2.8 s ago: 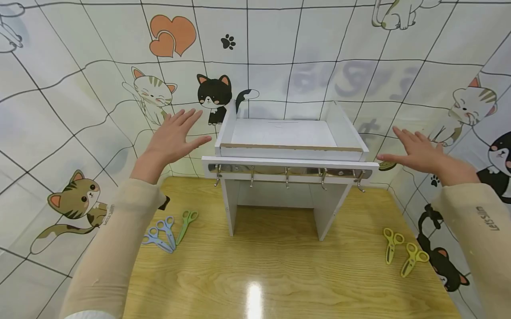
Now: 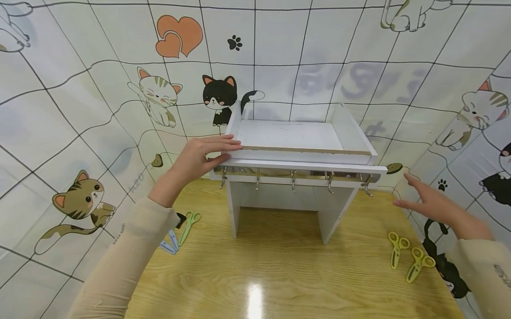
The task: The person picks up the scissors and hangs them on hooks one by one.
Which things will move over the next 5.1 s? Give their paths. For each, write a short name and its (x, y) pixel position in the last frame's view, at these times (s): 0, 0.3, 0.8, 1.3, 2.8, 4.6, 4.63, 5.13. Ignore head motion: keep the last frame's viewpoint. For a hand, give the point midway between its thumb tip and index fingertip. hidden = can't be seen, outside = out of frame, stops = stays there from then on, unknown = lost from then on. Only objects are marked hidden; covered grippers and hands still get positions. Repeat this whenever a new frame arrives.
yellow scissors: (418, 263) (418, 263) (418, 263) (418, 263) (418, 262) (424, 254) (424, 253) hidden
right hand: (404, 187) (406, 194) (410, 207) (417, 224) (420, 271) (425, 265) (425, 265) unknown

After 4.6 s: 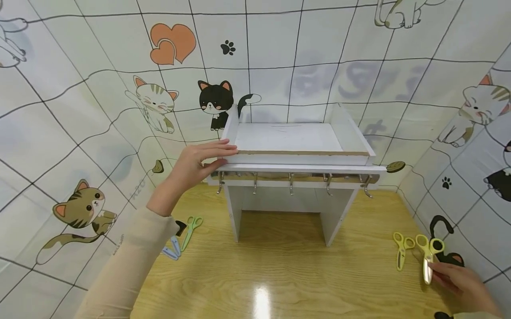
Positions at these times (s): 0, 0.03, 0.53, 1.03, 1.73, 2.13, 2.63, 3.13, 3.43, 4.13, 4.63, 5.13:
yellow scissors: (429, 255) (429, 254) hidden hidden (385, 216) (372, 216) (366, 215) (364, 214) (364, 212) (356, 206) stops

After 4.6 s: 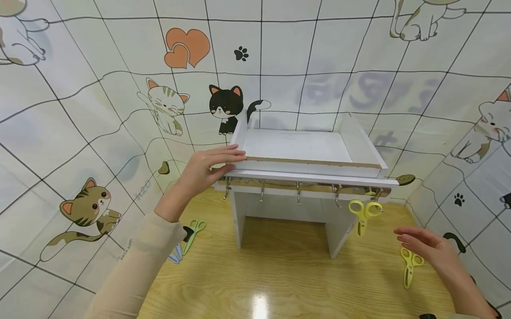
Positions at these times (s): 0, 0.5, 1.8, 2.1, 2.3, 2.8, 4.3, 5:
yellow scissors: (410, 265) (410, 265) (410, 265) (410, 265) (410, 265) (410, 264) hidden (418, 215)
right hand: (403, 234) (413, 242) (421, 265) unknown

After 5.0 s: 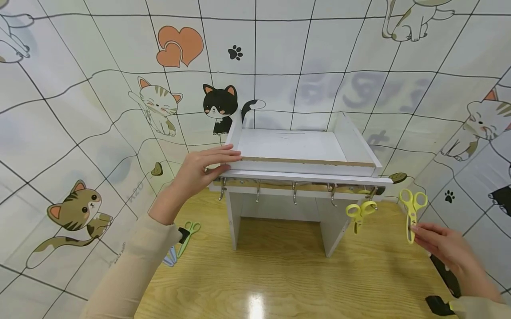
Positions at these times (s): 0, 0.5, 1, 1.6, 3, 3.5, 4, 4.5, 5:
yellow scissors: (412, 213) (417, 195) (404, 194) (367, 202) (332, 223) (333, 226) (326, 215) stops
right hand: (416, 228) (422, 215) (408, 216) (377, 224) (345, 241) (347, 241) (356, 237) (377, 208) (381, 174)

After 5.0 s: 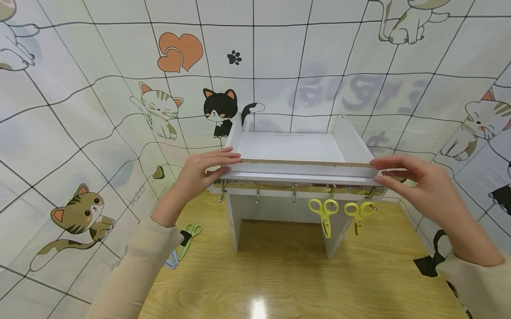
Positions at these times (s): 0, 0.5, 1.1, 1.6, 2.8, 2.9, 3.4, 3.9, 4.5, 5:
light green scissors: (189, 238) (189, 238) (189, 238) (189, 238) (189, 238) (189, 238) (191, 238) (195, 239) (196, 239) (196, 217)
left hand: (238, 165) (238, 165) (228, 158) (196, 167) (186, 245) (185, 247) (187, 249) (191, 251) (195, 248) (201, 227)
right hand: (379, 174) (367, 176) stops

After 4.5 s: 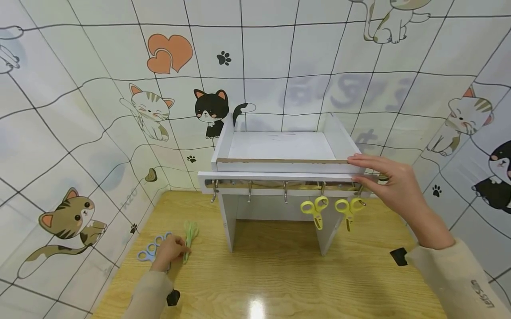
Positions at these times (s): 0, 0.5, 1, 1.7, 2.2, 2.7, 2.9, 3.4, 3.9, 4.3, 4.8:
light green scissors: (189, 239) (188, 217) (179, 196) (199, 201) (232, 216) (262, 223) (270, 224) (273, 221) (278, 210) stops
left hand: (189, 250) (194, 228) (188, 212) (210, 218) (239, 232) (267, 239) (275, 239) (278, 236) (264, 241) (228, 239) (177, 239)

